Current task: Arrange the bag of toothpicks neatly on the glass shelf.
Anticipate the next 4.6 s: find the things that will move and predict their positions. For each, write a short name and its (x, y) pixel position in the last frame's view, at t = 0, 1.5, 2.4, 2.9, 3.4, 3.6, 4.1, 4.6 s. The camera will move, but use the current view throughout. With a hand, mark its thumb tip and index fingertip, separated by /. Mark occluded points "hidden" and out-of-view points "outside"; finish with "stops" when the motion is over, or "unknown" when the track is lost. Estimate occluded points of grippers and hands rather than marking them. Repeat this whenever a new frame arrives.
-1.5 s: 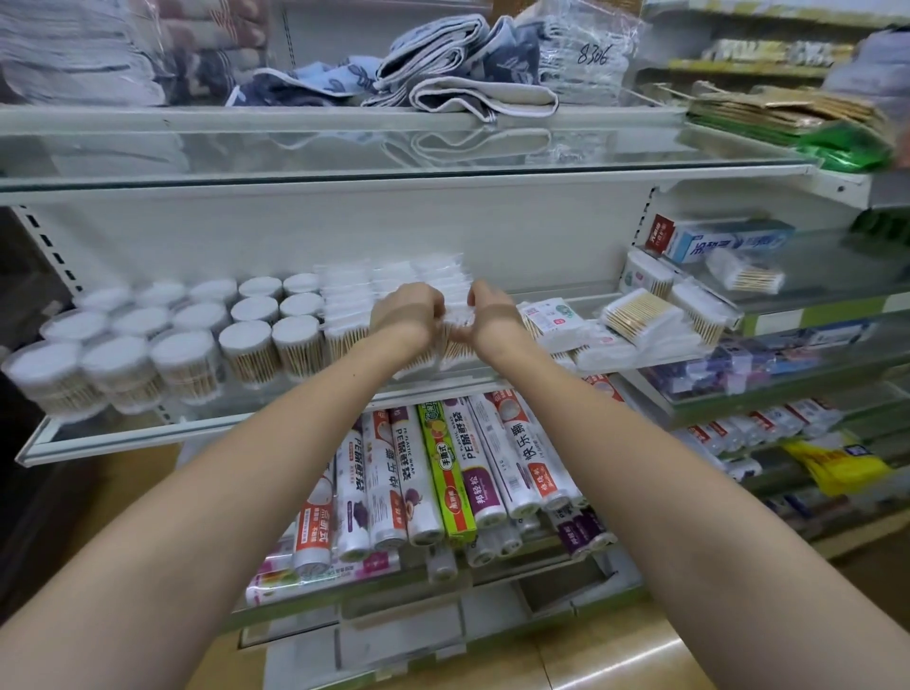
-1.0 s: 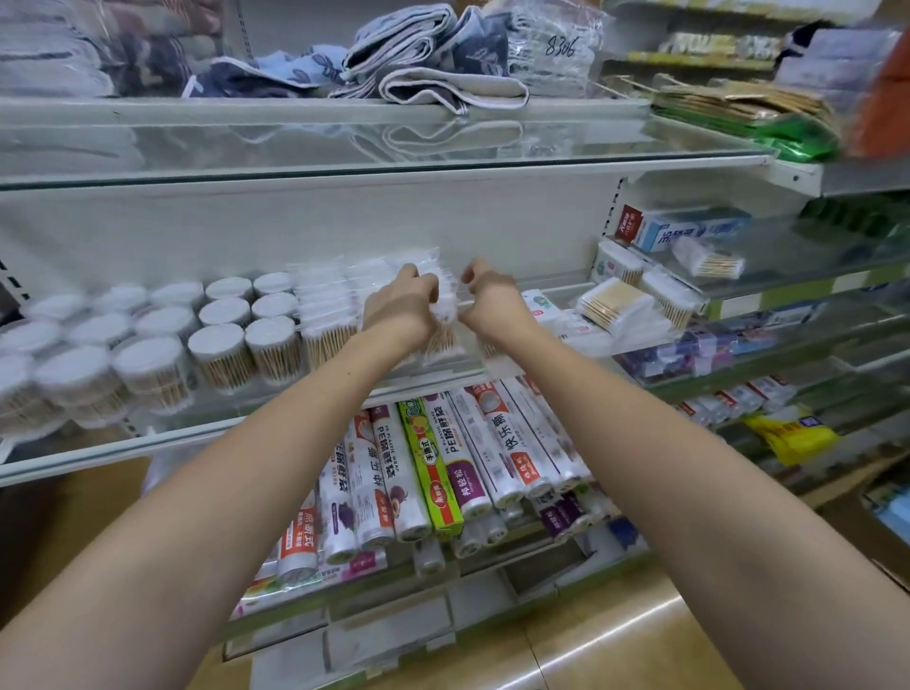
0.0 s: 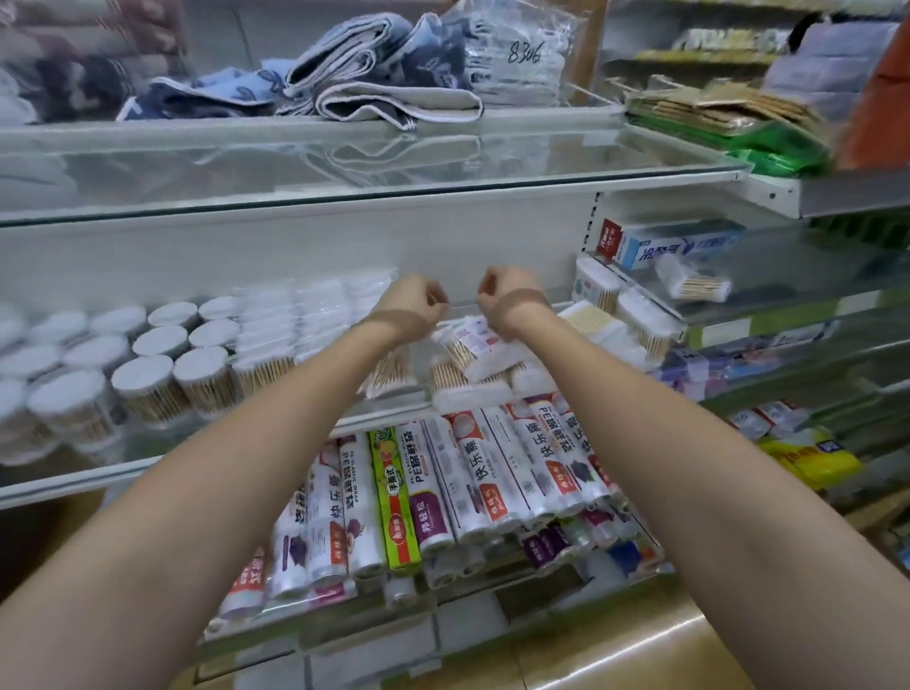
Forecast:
clear bag of cotton swabs: hidden (424, 290) (300, 344) (266, 392) (282, 397) (287, 387) (313, 390) (301, 391)
left hand: (440, 305)/(444, 307) (426, 286)/(415, 269) (290, 339)/(257, 325) (240, 392)/(227, 365) (249, 419)/(238, 391) (260, 406)/(241, 383) (270, 407)/(273, 387) (263, 406)/(254, 383)
right hand: (484, 293)/(481, 295) (444, 269)/(445, 275) (314, 341)/(314, 300) (285, 386)/(290, 371) (295, 397)/(295, 363) (274, 421)/(286, 341) (298, 437)/(287, 357) (308, 421)/(313, 377)

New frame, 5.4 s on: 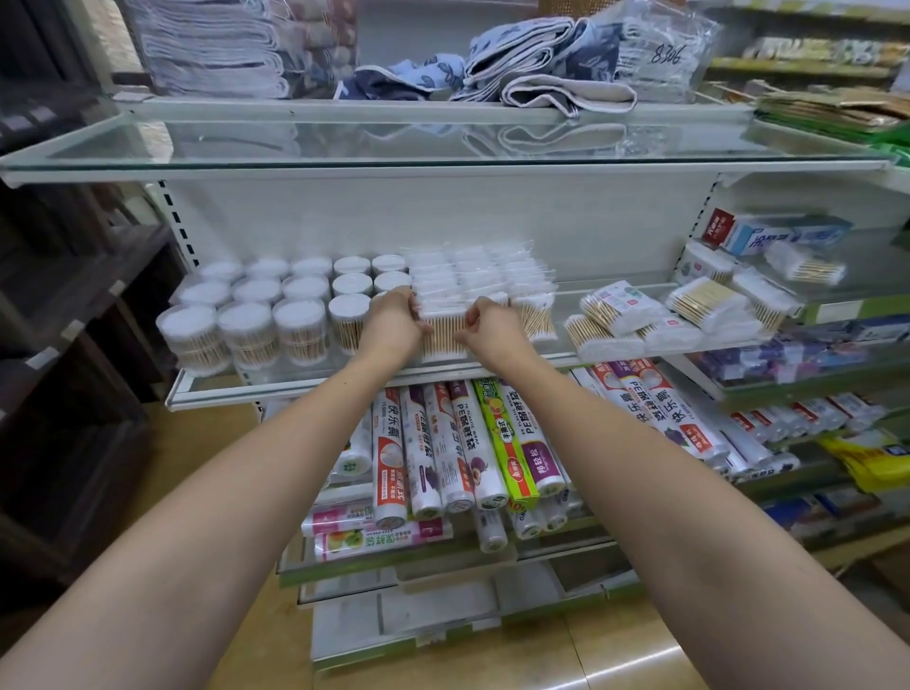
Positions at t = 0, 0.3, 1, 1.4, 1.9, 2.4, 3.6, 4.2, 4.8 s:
clear bag of cotton swabs: (623, 307) (623, 307) (623, 307) (623, 307) (624, 299) (622, 272) (635, 259) (646, 260) (645, 262)
left hand: (432, 329)/(418, 317) (413, 319)/(415, 300) (412, 324)/(423, 319) (528, 318)/(532, 319) (620, 322)/(600, 289) (639, 300)/(608, 264) (632, 268)/(606, 268) (637, 282)/(612, 262) (616, 272)/(616, 266)
right hand: (453, 332)/(467, 324) (450, 328)/(467, 318) (476, 326)/(477, 322) (571, 306)/(571, 304) (650, 309)/(652, 290) (647, 280)/(647, 278) (676, 248)/(671, 240) (683, 251)/(685, 252) (676, 256)/(668, 258)

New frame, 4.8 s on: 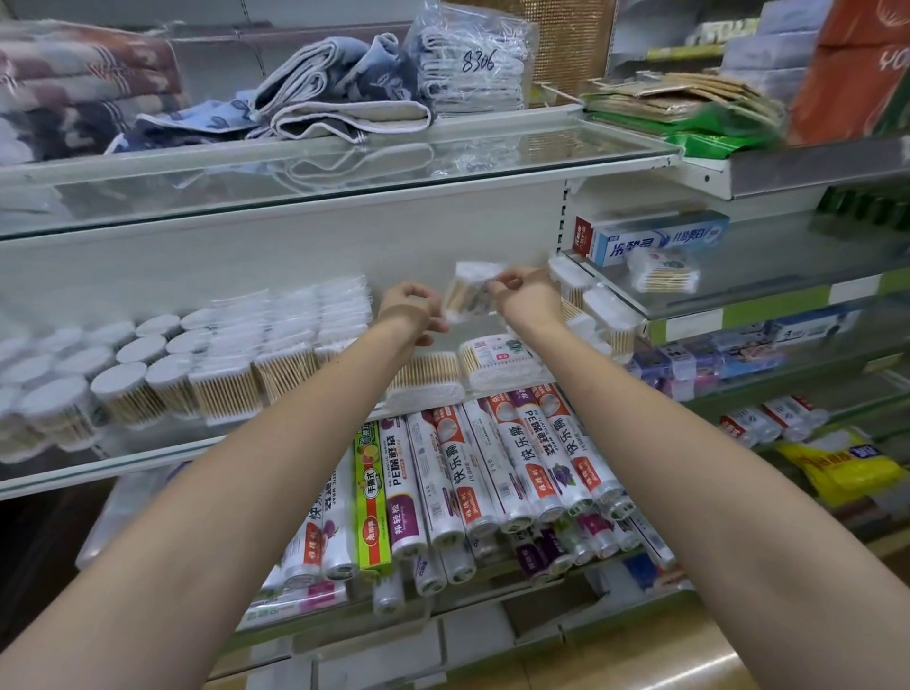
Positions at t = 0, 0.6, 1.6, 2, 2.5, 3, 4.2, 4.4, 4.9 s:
clear bag of cotton swabs: (472, 290) (492, 314) (478, 284) (450, 277) (467, 275) (465, 280) (432, 287) (421, 284) (387, 282)
left hand: (435, 305)/(433, 299) (448, 307)/(452, 303) (464, 306)/(457, 297) (450, 281)/(437, 280) (454, 300)/(454, 301) (425, 309)/(432, 291) (426, 294)/(427, 279) (414, 292)/(418, 276) (374, 280)/(382, 276)
right hand: (494, 281)/(490, 284) (506, 285)/(499, 284) (505, 283)/(503, 279) (462, 283)/(470, 290) (451, 298)/(474, 284) (481, 282)/(477, 286) (452, 301)/(458, 265) (435, 295)/(452, 258) (413, 295)/(431, 280)

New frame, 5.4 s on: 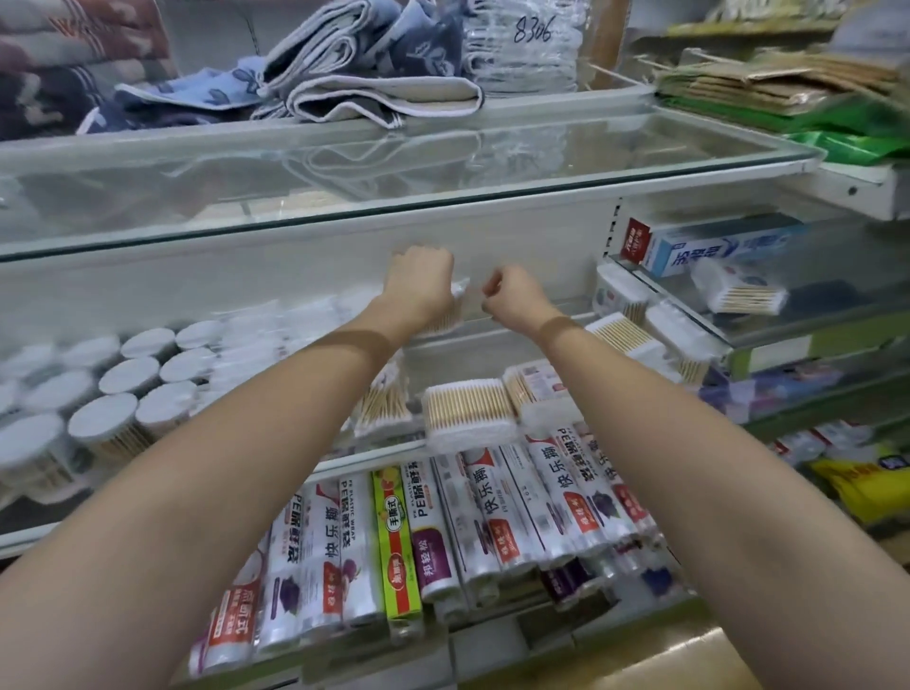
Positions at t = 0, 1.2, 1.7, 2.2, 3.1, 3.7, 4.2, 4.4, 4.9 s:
clear bag of cotton swabs: (449, 306) (430, 310) stops
clear bag of cotton swabs: (626, 340) (558, 341) (525, 339) (514, 342) (508, 333) (520, 320) (527, 309) (523, 299) (520, 304)
left hand: (441, 285)/(442, 281) (534, 368)/(514, 304) (506, 367)/(485, 294) (488, 344)/(471, 322) (482, 349)/(465, 325) (496, 339)/(476, 313) (490, 333)/(493, 321) (480, 329)/(483, 324) (480, 326)/(473, 311)
right hand: (489, 301)/(484, 297) (570, 346)/(550, 283) (537, 351)/(514, 282) (529, 351)/(533, 281) (518, 313)/(541, 284) (532, 326)/(532, 316) (533, 325)/(535, 320) (534, 316)/(534, 316) (535, 327)/(534, 335)

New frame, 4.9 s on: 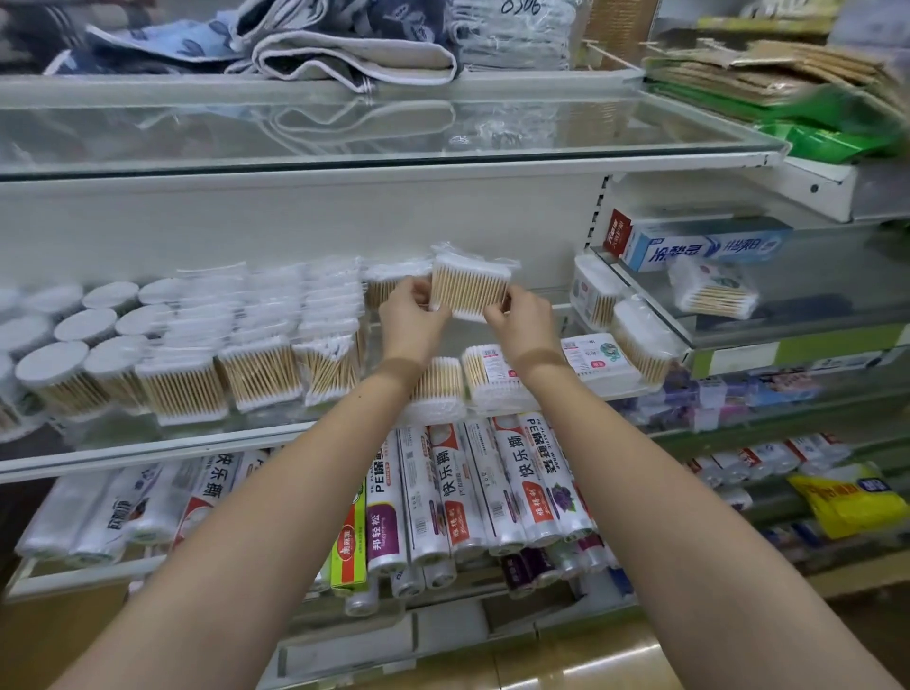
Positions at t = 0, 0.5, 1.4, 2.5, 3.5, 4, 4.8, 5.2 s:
clear bag of cotton swabs: (471, 283) (434, 269) (439, 299) (429, 313) (413, 304) (433, 298) (419, 313) (369, 319)
left hand: (443, 306)/(436, 290) (442, 300)/(436, 287) (457, 294)/(456, 287) (435, 290)/(452, 257) (419, 299)/(419, 270) (440, 289)/(444, 253) (434, 296)/(436, 255) (397, 291)/(397, 274)
right hand: (500, 311)/(499, 320) (499, 297)/(494, 296) (470, 314)/(487, 301) (470, 302)/(475, 285) (466, 285)/(463, 283) (488, 280)/(486, 277) (484, 284)/(478, 285) (430, 303)/(442, 282)

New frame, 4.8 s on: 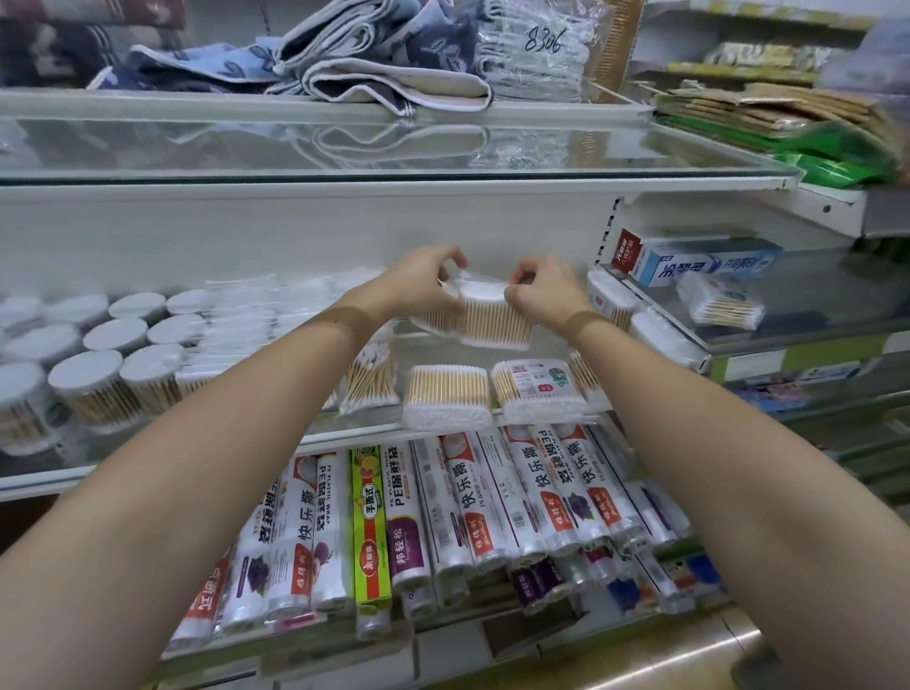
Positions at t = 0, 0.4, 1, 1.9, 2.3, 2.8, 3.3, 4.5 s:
clear bag of cotton swabs: (495, 314) (438, 322) (438, 300) (429, 344) stops
clear bag of cotton swabs: (446, 397) (446, 397) (446, 397) (452, 392) (458, 368) (454, 349) (452, 336) (460, 347)
left hand: (465, 307)/(466, 268) (427, 303)/(427, 287) (411, 288)/(418, 290) (439, 418)/(444, 364) (444, 390)/(448, 341) (438, 329)/(447, 315) (433, 332)/(441, 310) (456, 337)/(433, 336)
right hand: (513, 296)/(507, 297) (458, 314)/(468, 295) (464, 304)/(471, 291) (464, 406)/(456, 364) (467, 399)/(460, 330) (461, 376)/(466, 322) (481, 342)/(475, 314) (462, 352)/(489, 315)

